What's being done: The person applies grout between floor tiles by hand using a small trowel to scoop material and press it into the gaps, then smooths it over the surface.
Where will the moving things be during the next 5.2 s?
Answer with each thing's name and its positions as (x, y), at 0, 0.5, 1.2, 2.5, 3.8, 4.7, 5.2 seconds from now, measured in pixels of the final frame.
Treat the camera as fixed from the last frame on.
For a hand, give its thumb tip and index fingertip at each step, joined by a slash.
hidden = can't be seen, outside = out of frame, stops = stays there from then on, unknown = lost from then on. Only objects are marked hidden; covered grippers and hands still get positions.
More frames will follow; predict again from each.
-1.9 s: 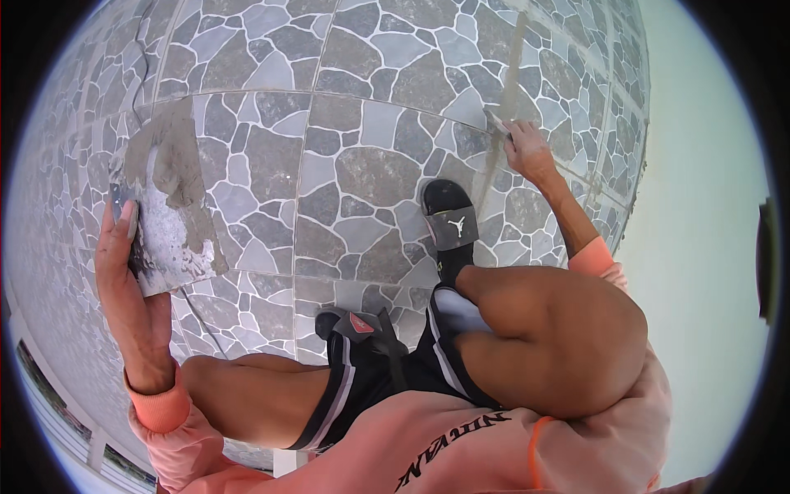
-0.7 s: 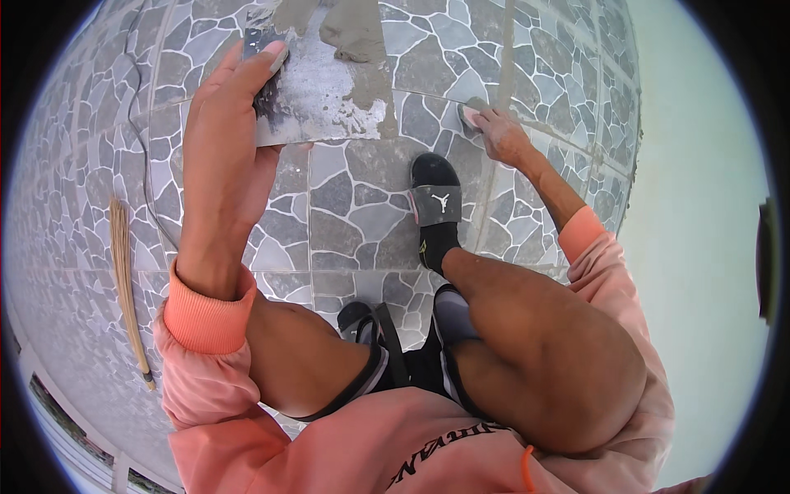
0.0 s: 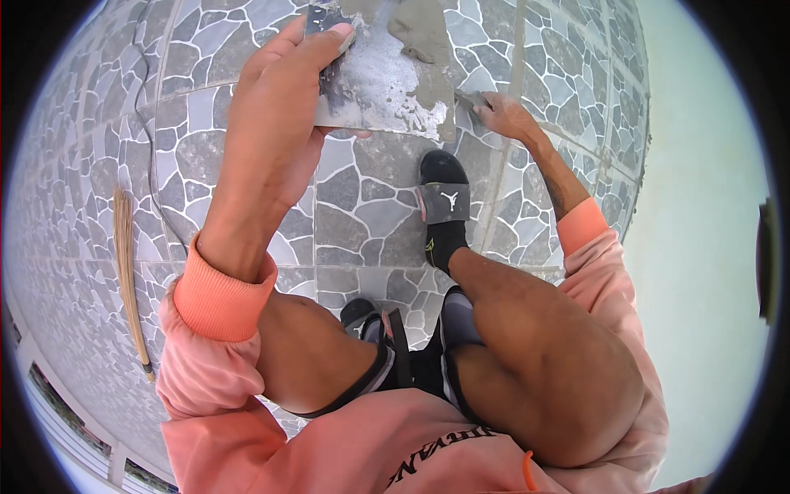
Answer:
wide metal scraper with dark grip: (386, 64) (347, 75) (322, 96) (356, 88) (295, 95) (254, 115) (251, 115)
small pink grout spreader: (473, 101) (470, 108) (475, 113) (455, 65) (478, 101) (460, 85) (420, 94)
left hand: (335, 29)/(335, 24) (291, 50)/(299, 44) (279, 75)/(303, 66) (320, 69)/(345, 64) (240, 78)/(270, 70) (192, 106)/(214, 85) (191, 106)/(207, 88)
right hand: (486, 104)/(486, 98) (477, 125)/(468, 113) (491, 126)/(480, 112) (489, 83)/(456, 40) (489, 119)/(481, 109) (458, 90)/(467, 88) (432, 108)/(419, 95)

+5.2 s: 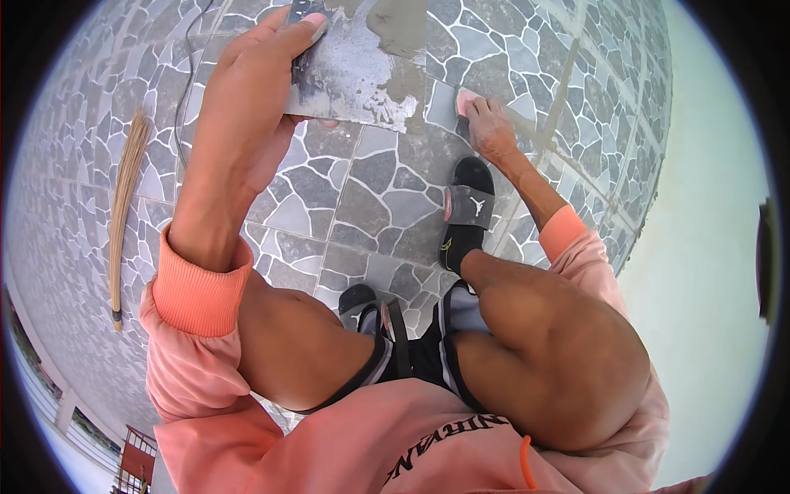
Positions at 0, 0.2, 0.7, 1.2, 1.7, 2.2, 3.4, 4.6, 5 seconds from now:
wide metal scraper with dark grip: (360, 57) (375, 54) (362, 67) (340, 58) (345, 57) (328, 55) (267, 55) (276, 52) (291, 31)
small pink grout spreader: (468, 104) (481, 96) (461, 88) (445, 96) (448, 86) hidden (409, 65) (525, 109) (399, 60)
left hand: (321, 19)/(316, 18) (330, 18)/(333, 19) (287, 67)/(310, 50) (261, 82)/(288, 51) (261, 91)/(293, 46) (252, 82)/(274, 54) (211, 101)/(216, 71) (224, 26)/(250, 22) (236, 17)/(259, 9)
right hand: (475, 119)/(467, 104) (490, 113)/(486, 98) (461, 90)/(469, 91) (448, 108)/(442, 99) (446, 90)/(444, 82) (405, 77)/(406, 70) (404, 75)/(397, 63) (520, 103)/(524, 108) (397, 69)/(410, 68)

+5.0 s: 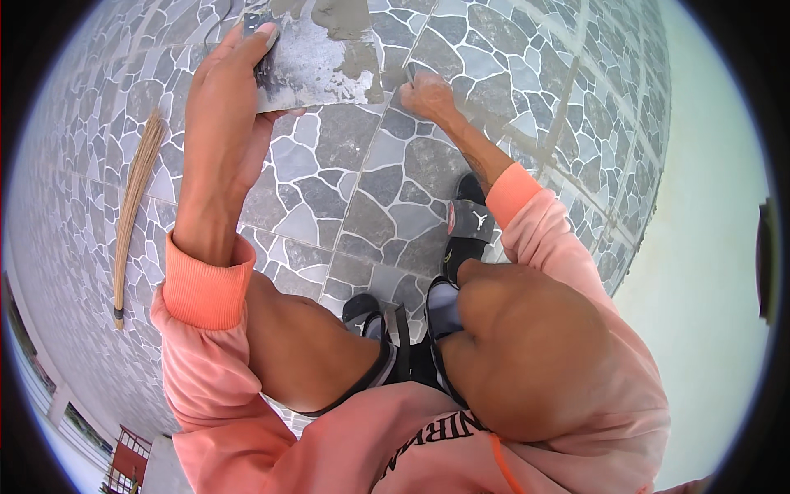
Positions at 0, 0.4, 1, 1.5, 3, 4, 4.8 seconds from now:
wide metal scraper with dark grip: (317, 47) (322, 56) (316, 36) (288, 32) (346, 6) (368, 29) (338, 29)
small pink grout spreader: (410, 78) (534, 138) (407, 80) (407, 70) (575, 25) outside outside
left hand: (269, 30)/(289, 24) (277, 40)/(281, 33) (270, 25)/(289, 19) (255, 26)/(271, 19) (280, 19)/outside (313, 32)/(336, 9) (290, 46)/(315, 21)
right hand: (409, 86)/(420, 86) (535, 134)/(539, 144) (409, 82)/(418, 80) (419, 58)/(410, 63) (606, 75)/(578, 21) (590, 7)/outside (568, 42)/outside

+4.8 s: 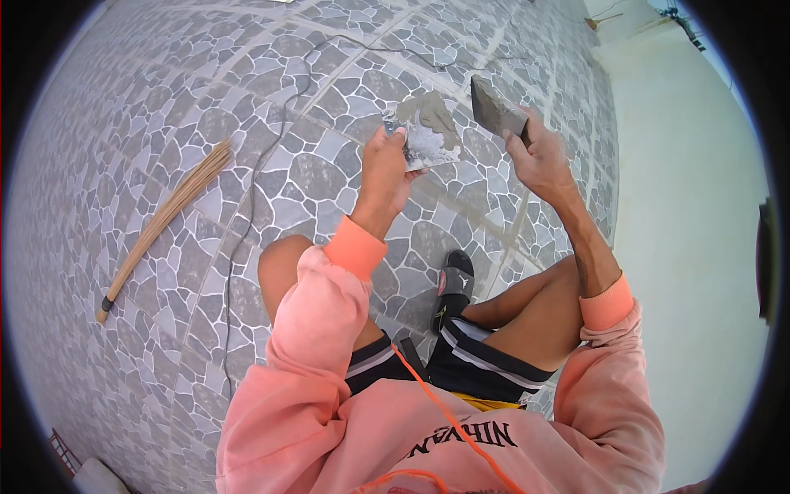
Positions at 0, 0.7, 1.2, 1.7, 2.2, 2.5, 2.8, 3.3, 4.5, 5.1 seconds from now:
wide metal scraper with dark grip: (423, 131) (399, 94) (482, 112) (474, 114) (459, 106) (459, 106) (437, 139) (427, 132) (317, 104) (342, 106)
small pink grout spreader: (497, 111) (503, 132) (489, 145) (497, 130) (489, 116) (498, 111) (523, 88) (476, 129) (517, 62) (488, 45)
left hand: (401, 131)/(413, 123) (382, 111)/(385, 101) (448, 150)/(458, 115) (446, 158)/(457, 122) (422, 149)/(440, 113) (424, 146)/(443, 117) (423, 151)/(421, 132) (405, 128)/(417, 130) (299, 104)/(303, 100) (327, 90)/(330, 96)
right hand: (512, 144)/(505, 119) (517, 144)/(508, 131) (500, 142)/(484, 133) (513, 130)/(494, 119) (508, 115)/(487, 105) (522, 113)/(501, 102) (550, 103)/(533, 88) (500, 156)/(474, 124) (560, 65)/(498, 51) (512, 26)/(475, 15)

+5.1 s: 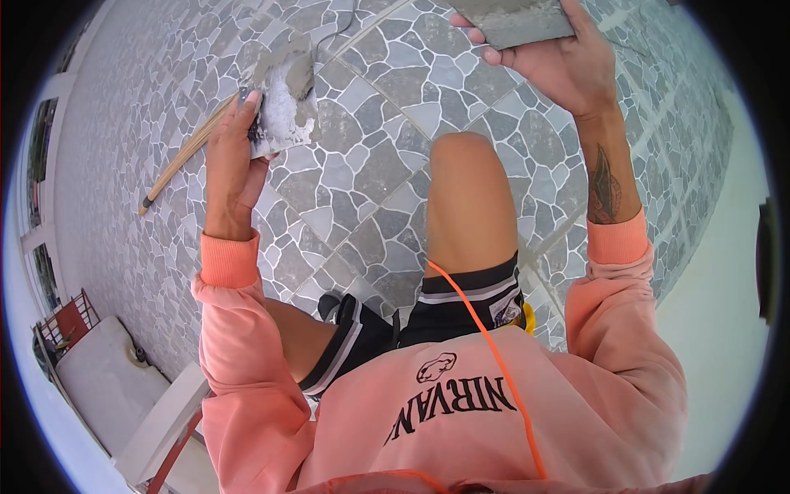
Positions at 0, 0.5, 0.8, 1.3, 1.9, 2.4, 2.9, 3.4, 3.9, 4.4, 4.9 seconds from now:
wide metal scraper with dark grip: (280, 101) (272, 161) (274, 168) (292, 99) (234, 145) (186, 187) (177, 182) (176, 172) (224, 127) (272, 102) (324, 83)
small pink grout spreader: (518, 17) (372, 89) (355, 99) (377, 68) (546, 98) (534, 92) (538, 89) (545, 94) (523, 102) (479, 87) (400, 62)
left hand: (256, 90)/(271, 89) (230, 134)/(244, 128) (241, 159)/(253, 151) (262, 81)/(278, 74) (188, 163)/(187, 129) (142, 186)/(146, 175) (139, 201)/(122, 175) (153, 205)/(129, 167) (176, 127)/(182, 109) (242, 80)/(245, 79) (304, 59)/(313, 56)
right hand: outside (394, 104)/(342, 53) (390, 118)/(343, 72) (411, 100)/(367, 53) (546, 102)/(546, 96) (531, 100)/(536, 84) (537, 101)/(540, 88) (539, 100)/(542, 89) (517, 113)/(523, 102) (489, 96)/(488, 85) (431, 111)/(394, 57)

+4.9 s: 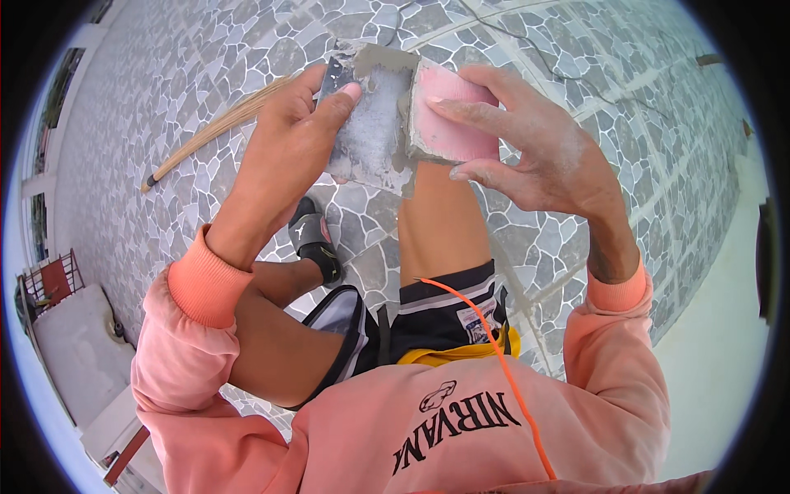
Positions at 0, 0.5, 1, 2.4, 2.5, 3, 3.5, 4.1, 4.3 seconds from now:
wide metal scraper with dark grip: (370, 117) (374, 101) (292, 119) (267, 123) (268, 120) (318, 116) (349, 120) (314, 117) (301, 122)
small pink grout spreader: (454, 114) (547, 145) (542, 154) (496, 176) (493, 183) (467, 120) (424, 117) (490, 177) (481, 193)
left hand: (356, 88)/(362, 83) (344, 70)/(338, 59) (245, 99)/(250, 81) (201, 142)/(223, 84) (213, 134)/(232, 79) (290, 83)/(299, 79) (334, 94)/(342, 91) (287, 84)/(289, 76) (270, 95)/(264, 82)
right hand: (474, 169)/(451, 108) (554, 153)/(539, 138) (537, 165)/(544, 146) (486, 187)/(495, 175) (491, 191)/(500, 179) (473, 153)/(468, 108) (458, 163)/(422, 116) (486, 192)/(490, 172) (474, 200)/(480, 187)

